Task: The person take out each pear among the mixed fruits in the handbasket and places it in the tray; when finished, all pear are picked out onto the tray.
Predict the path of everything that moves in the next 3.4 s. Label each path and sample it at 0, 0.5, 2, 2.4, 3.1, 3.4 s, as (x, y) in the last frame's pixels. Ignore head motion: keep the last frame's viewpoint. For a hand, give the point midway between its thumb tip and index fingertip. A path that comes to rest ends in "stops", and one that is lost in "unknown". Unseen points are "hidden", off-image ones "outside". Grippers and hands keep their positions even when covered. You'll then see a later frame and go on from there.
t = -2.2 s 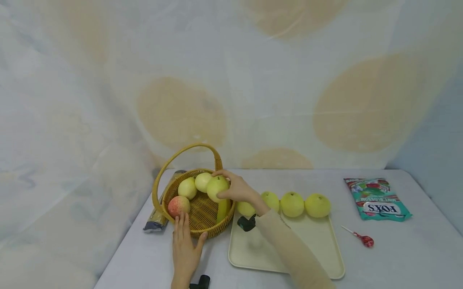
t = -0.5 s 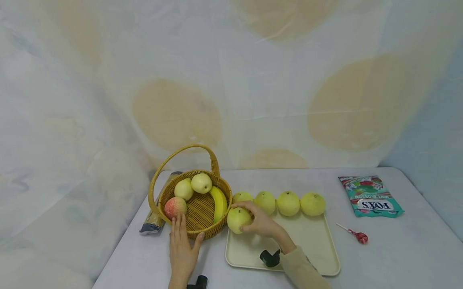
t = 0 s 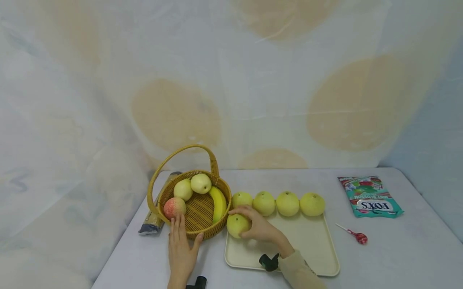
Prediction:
right hand: (236, 224) (237, 223) (220, 185) (211, 177) (203, 175) (200, 171)

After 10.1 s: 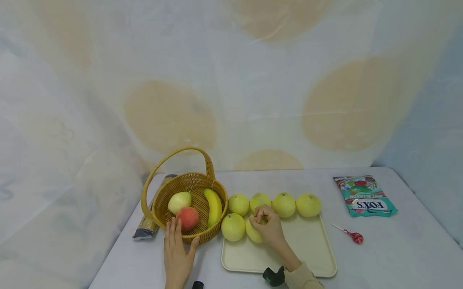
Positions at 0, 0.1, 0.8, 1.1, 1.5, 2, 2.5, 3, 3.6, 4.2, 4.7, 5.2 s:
right hand: (255, 221) (256, 221) (246, 205) (227, 192) (215, 185) (203, 178) (196, 178) (192, 178) (187, 184) (176, 196) (176, 202) (176, 203)

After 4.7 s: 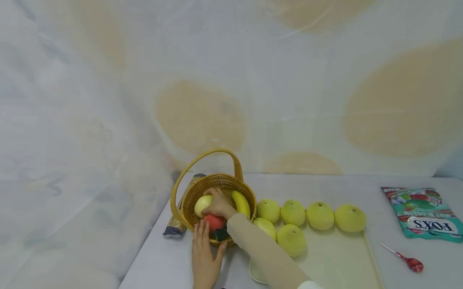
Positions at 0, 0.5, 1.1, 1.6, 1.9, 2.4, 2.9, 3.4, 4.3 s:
pale yellow oval pear: (205, 206) (206, 206) (204, 195) (216, 185) (234, 183) (274, 188) (318, 212) (339, 230) (323, 242)
right hand: (204, 204) (204, 205) (204, 192) (219, 181) (238, 180) (280, 187) (324, 210) (345, 230) (327, 236)

